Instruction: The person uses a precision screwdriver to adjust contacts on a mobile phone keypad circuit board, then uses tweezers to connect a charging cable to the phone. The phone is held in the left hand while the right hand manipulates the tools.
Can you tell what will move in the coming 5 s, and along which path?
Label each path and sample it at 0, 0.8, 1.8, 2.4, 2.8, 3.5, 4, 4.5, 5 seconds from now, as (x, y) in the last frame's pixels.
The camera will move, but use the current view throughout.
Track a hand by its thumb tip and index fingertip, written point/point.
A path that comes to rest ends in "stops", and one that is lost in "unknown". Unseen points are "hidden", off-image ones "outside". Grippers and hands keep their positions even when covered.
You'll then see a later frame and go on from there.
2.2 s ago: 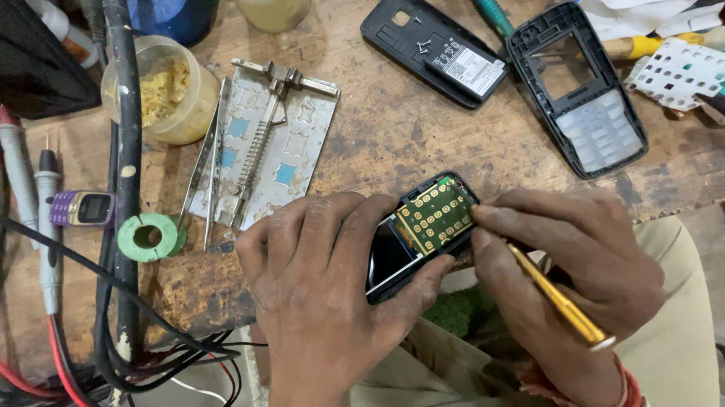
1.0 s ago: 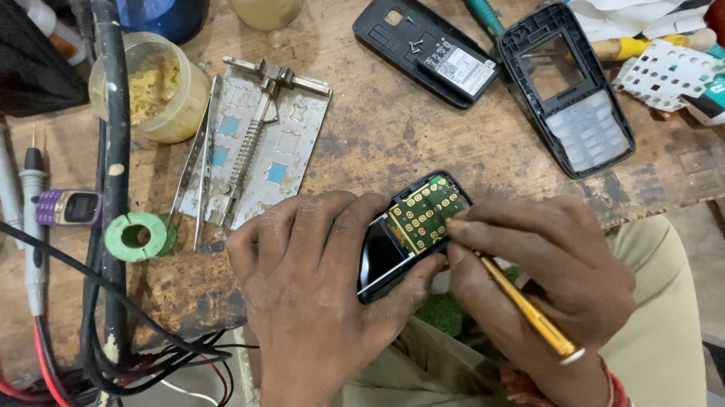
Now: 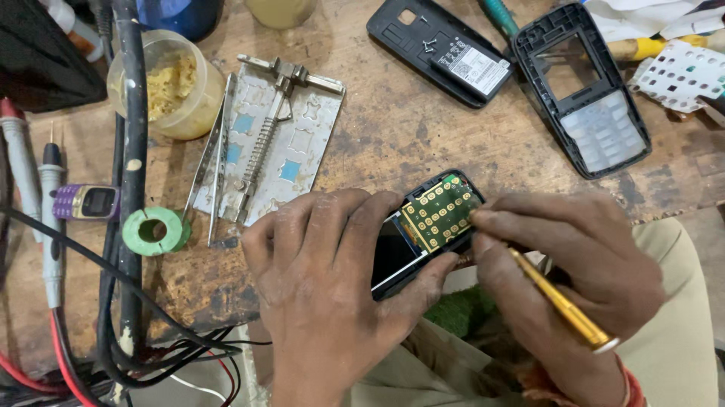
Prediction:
gold precision screwdriver: (551, 291) (524, 306) (568, 301) (549, 288) (542, 303) (541, 294) stops
right hand: (475, 236)/(485, 212) (463, 255)/(474, 229) (508, 243)/(520, 233) (496, 248)/(504, 236) (488, 259)/(494, 247) (492, 258)/(506, 233) (490, 261)/(499, 239) (494, 266)/(501, 234) (490, 259)/(501, 232)

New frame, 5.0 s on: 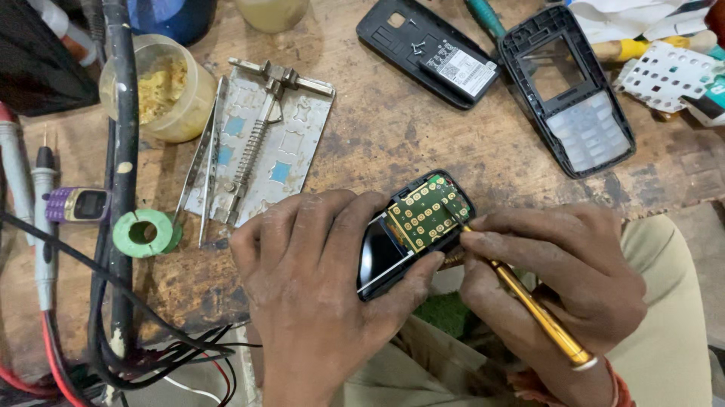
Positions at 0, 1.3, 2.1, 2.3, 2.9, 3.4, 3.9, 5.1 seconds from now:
right hand: (473, 259)/(481, 233) (475, 257)/(485, 233) (477, 256)/(485, 230) (479, 261)/(486, 235) (479, 253)/(488, 229) (479, 256)/(487, 230) (470, 251)/(481, 223) (484, 249)/(495, 225)

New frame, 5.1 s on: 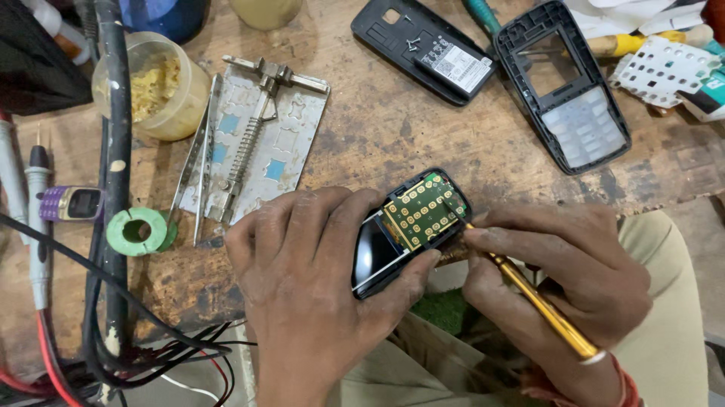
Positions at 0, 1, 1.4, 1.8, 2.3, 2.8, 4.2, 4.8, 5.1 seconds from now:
gold precision screwdriver: (526, 287) (528, 289) (527, 286) (527, 289) (525, 291) (527, 287) (493, 304) (495, 288) (496, 290)
right hand: (476, 248)/(487, 224) (477, 254)/(489, 230) (480, 251)/(491, 224) (475, 252)/(488, 227) (478, 252)/(489, 229) (477, 245)/(489, 220) (448, 274)/(449, 248) (440, 254)/(444, 245) (440, 259)/(449, 231)

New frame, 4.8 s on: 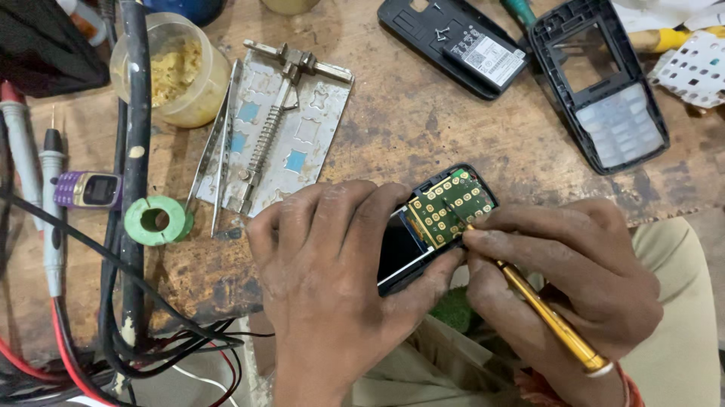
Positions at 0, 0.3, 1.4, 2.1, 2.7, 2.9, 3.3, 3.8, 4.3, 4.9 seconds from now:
black phone body with exposed keypad circuit board: (428, 228) (428, 229) (433, 241) (433, 238) (434, 239) (434, 235) (424, 239) (337, 240) (350, 231) (346, 230)
gold precision screwdriver: (528, 293) (529, 295) (516, 308) (537, 140) (471, 156) stops
black phone battery with white label: (486, 57) (486, 57) (486, 57) (486, 57) (486, 57) (496, 49) outside (607, 171) (446, 229) (370, 218)
left hand: (448, 258)/(396, 192) (450, 265)/(396, 195) (454, 272)/(412, 197) (457, 280)/(418, 202) (453, 277)/(413, 208) (452, 275)/(413, 207) (451, 282)/(408, 208) (248, 267)/(351, 180) (277, 258)/(344, 167) (270, 263)/(347, 171)
right hand: (470, 255)/(476, 247) (469, 261)/(481, 232) (456, 367)/(472, 224) (542, 178)/(546, 157) (526, 102)/outside (526, 109)/outside outside (643, 128)/(610, 106) (469, 294)/(483, 202) (388, 289)/(381, 231)

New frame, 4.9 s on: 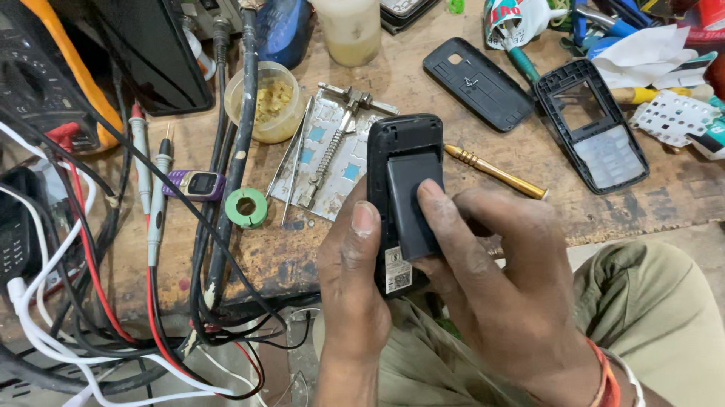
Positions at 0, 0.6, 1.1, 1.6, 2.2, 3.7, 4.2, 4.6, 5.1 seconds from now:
black phone body with exposed keypad circuit board: (404, 205) (404, 209) (407, 208) (405, 212) (460, 240) (462, 219) (467, 216) (459, 216) (450, 218)
curved-tip steel tweezers: outside outside outside outside outside outside (712, 209) (651, 270) (595, 325)
left hand: (363, 211)/(402, 171) (360, 210)/(391, 169) (364, 209)/(393, 167) (363, 220)/(394, 173) (475, 277)/(451, 184) (490, 253)/(454, 175) (492, 254)/(457, 177) (496, 259)/(460, 177) (546, 316)/(536, 296)
right hand: (429, 253)/(434, 196) (418, 249)/(438, 206) (423, 244)/(440, 204) (416, 247)/(506, 102) (489, 262)/(521, 105) unknown

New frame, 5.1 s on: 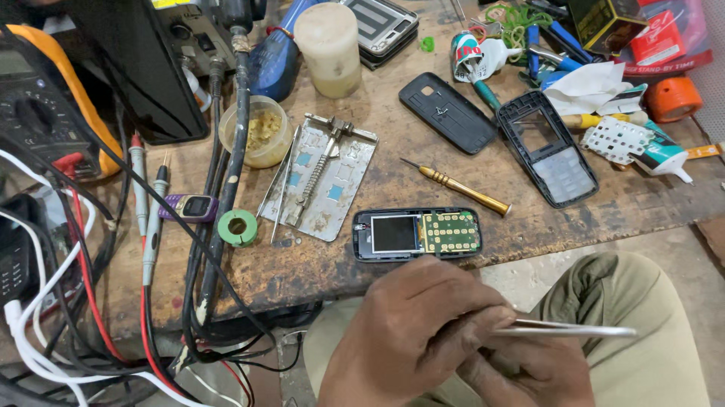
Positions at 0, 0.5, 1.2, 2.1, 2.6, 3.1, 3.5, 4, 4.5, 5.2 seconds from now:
curved-tip steel tweezers: (549, 329) (522, 299) (555, 254) (526, 255) (520, 252) (509, 248) (503, 253) stops
left hand: (500, 319)/(490, 301) (490, 304)/(488, 284) (462, 268)/(422, 202) (453, 264)/(414, 202) (452, 261)/(416, 197) (451, 258)/(415, 196) (449, 258)/(411, 198) (449, 259)/(410, 197) (449, 262)/(402, 188) (449, 265)/(379, 170)
right hand: (469, 357)/(471, 328) (496, 338)/(482, 326) (510, 241)/(534, 228) (489, 245)/(506, 218) (483, 243)/(495, 223) (476, 248)/(486, 224) (474, 250)/(482, 229) stops

